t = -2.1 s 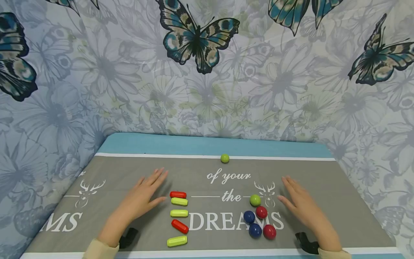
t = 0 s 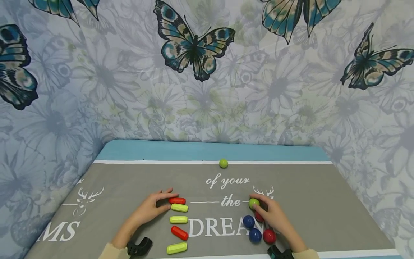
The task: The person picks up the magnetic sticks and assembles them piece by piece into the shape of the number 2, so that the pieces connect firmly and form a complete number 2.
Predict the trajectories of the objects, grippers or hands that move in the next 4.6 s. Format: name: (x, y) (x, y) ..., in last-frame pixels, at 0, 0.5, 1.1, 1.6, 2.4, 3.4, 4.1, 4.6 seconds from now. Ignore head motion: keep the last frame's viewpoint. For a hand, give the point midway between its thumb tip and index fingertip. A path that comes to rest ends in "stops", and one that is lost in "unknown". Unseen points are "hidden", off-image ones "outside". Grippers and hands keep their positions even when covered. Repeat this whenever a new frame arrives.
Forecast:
red magnetic stick: (177, 201) (178, 200) (176, 195) (184, 194) (203, 211) (208, 215) (209, 210) (210, 208)
green magnetic ball: (254, 204) (254, 203) (256, 200) (253, 196) (222, 210) (222, 214) (223, 211) (223, 210)
left hand: (170, 201) (170, 201) (168, 196) (176, 196) (196, 212) (196, 212) (174, 196) (177, 201)
right hand: (245, 201) (245, 199) (248, 197) (245, 191) (216, 206) (210, 211) (212, 207) (211, 206)

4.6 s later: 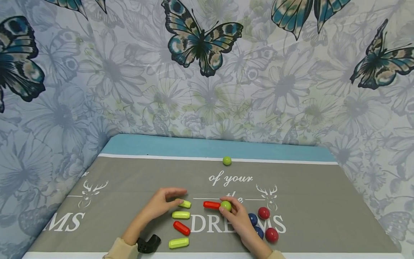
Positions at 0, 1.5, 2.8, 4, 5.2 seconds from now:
green magnetic ball: (226, 206) (222, 200) (221, 201) (221, 199) (222, 198)
green magnetic ball: (227, 160) (227, 160) (223, 153) (195, 197) (196, 198)
left hand: (180, 196) (220, 151) (221, 153) (193, 196) (196, 199)

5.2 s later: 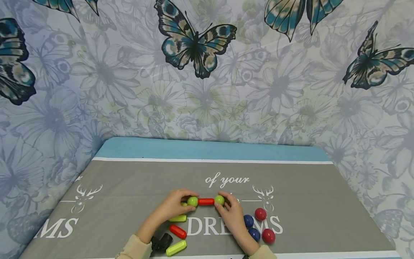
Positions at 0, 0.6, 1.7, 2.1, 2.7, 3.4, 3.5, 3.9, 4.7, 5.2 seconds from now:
red magnetic stick: (206, 202) (206, 201) (206, 200) (207, 201) (207, 200) (208, 195) (208, 193) (208, 189) (207, 186) (206, 185)
green magnetic ball: (219, 201) (219, 200) (219, 199) (220, 200) (220, 201) (221, 194) (221, 193) (219, 187) stops
green magnetic ball: (193, 201) (193, 201) (193, 200) (193, 200) (194, 198) (195, 194) (195, 192) (195, 190) (195, 185) (194, 185)
lime green magnetic stick: (184, 204) (184, 204) (181, 202) (170, 192) (173, 201) (194, 211) (198, 212) (210, 208) (220, 198) (220, 196)
left hand: (193, 202) (193, 202) (182, 202) (170, 192) (173, 193) (193, 201) (196, 202) (206, 202) (214, 194) (214, 193)
right hand: (211, 198) (213, 197) (213, 197) (212, 197) (214, 199) (214, 192) (215, 191) (214, 185) stops

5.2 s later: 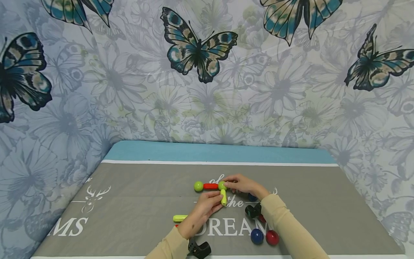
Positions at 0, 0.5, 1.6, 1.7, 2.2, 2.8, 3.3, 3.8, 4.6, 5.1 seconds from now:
blue magnetic ball: (252, 197) (252, 197) (252, 200) (255, 193) (257, 181) (235, 200) (229, 209) (225, 209) stops
left hand: (218, 195) (218, 195) (217, 194) (217, 195) (217, 193) (216, 193) (216, 193) (216, 192) (214, 193) (187, 190)
right hand: (217, 183) (225, 178) (244, 197) (247, 192) (251, 179) (230, 197) (224, 205) (221, 204) (219, 201) (220, 201)

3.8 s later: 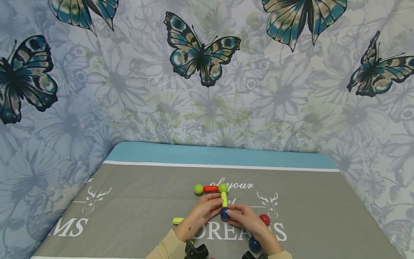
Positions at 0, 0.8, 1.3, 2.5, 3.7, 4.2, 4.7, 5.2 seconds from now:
lime green magnetic stick: (179, 221) (179, 221) (179, 221) (182, 220) (209, 211) (212, 211) stops
left hand: (217, 197) (215, 198) (188, 194) (176, 218) (201, 210) stops

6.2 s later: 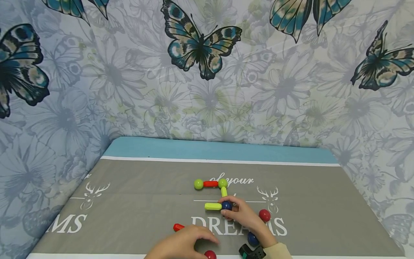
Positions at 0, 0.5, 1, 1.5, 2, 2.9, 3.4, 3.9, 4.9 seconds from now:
red magnetic ball: (210, 255) (213, 252) (197, 208) stops
left hand: (211, 251) (212, 254) (196, 208) (196, 205) (197, 204) (196, 204) (194, 204) (185, 209) (183, 232)
right hand: (214, 207) (216, 208) (216, 208) (215, 207) (216, 207) (214, 201) (203, 205) stops

